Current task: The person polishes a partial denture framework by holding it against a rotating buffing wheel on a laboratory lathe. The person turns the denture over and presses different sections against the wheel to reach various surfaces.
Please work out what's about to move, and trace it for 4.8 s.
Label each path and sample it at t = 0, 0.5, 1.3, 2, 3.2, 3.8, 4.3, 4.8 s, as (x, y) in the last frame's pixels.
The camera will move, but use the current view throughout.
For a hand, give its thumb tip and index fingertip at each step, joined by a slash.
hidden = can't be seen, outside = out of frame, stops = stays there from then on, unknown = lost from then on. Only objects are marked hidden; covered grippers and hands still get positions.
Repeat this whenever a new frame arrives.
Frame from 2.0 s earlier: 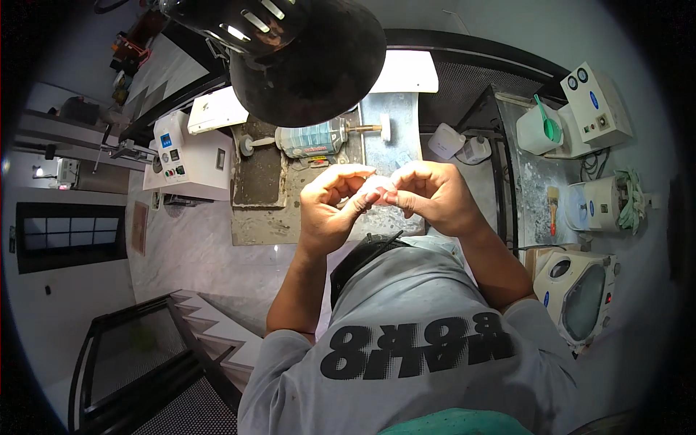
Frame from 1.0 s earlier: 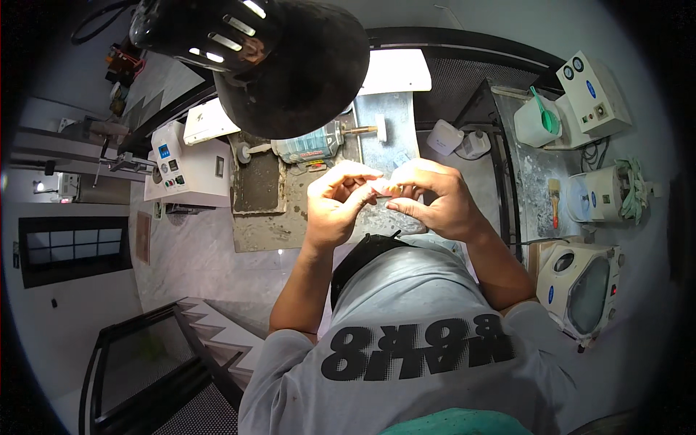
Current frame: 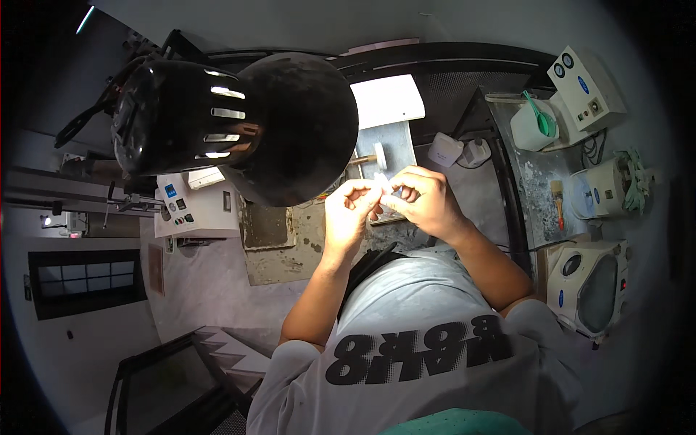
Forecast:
left hand: (378, 192)/(379, 188) (387, 188)/(386, 184) (377, 179)/(379, 177) (380, 178)/(381, 177) (387, 179)/(389, 179) (385, 173)/(385, 174) stops
right hand: (388, 197)/(393, 188) (388, 201)/(389, 187) (385, 176)/(384, 176) (386, 175)/(388, 175) (394, 174)/(394, 181) (390, 171)/(392, 170) stops

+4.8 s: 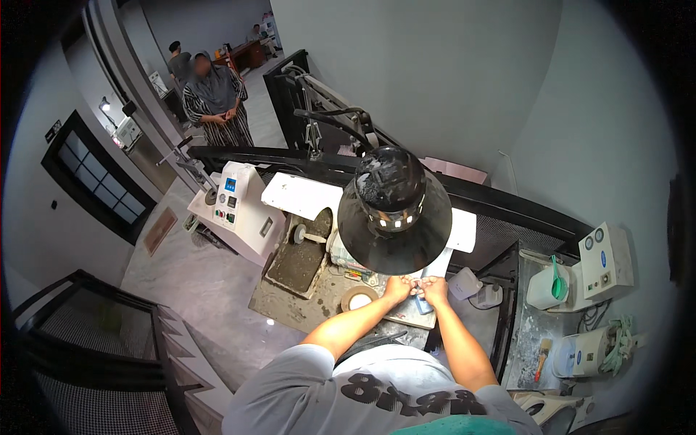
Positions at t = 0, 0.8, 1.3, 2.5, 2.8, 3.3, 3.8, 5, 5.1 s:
pink partial denture: (418, 285) (417, 285) (417, 286) (387, 306) (405, 311) (399, 300) (404, 287) (411, 288) (411, 288)
left hand: (414, 283)/(412, 282) (416, 282)/(413, 283) (413, 283)/(411, 284) (391, 296)/(391, 299) (405, 304)/(403, 306) (401, 301)/(400, 301) (399, 288)/(401, 285) (402, 280)/(405, 280) (403, 279)/(407, 281)
right hand: (419, 282)/(419, 282) (420, 281)/(419, 282) (417, 282)/(417, 283) (569, 414)/(577, 426) (569, 426)/(575, 430) (518, 358)/(521, 357) (408, 296)/(413, 285) (416, 285)/(414, 285) (418, 284)/(415, 285)

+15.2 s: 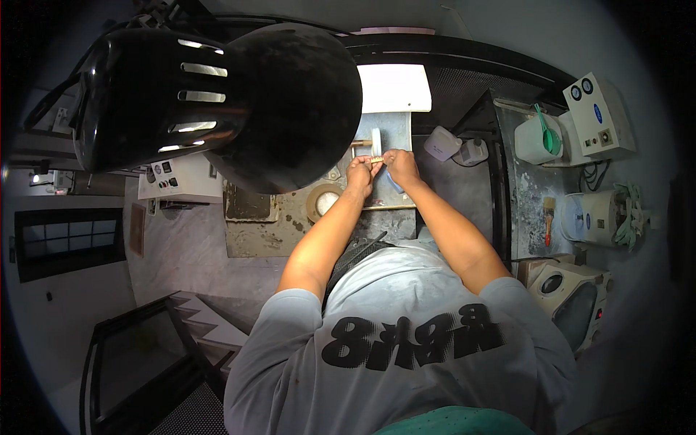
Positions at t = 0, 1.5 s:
pink partial denture: (376, 160) (366, 173)
left hand: (368, 160)/(370, 157) (351, 173)/(357, 171)
right hand: (387, 157)/(385, 157) (382, 172)/(379, 167)

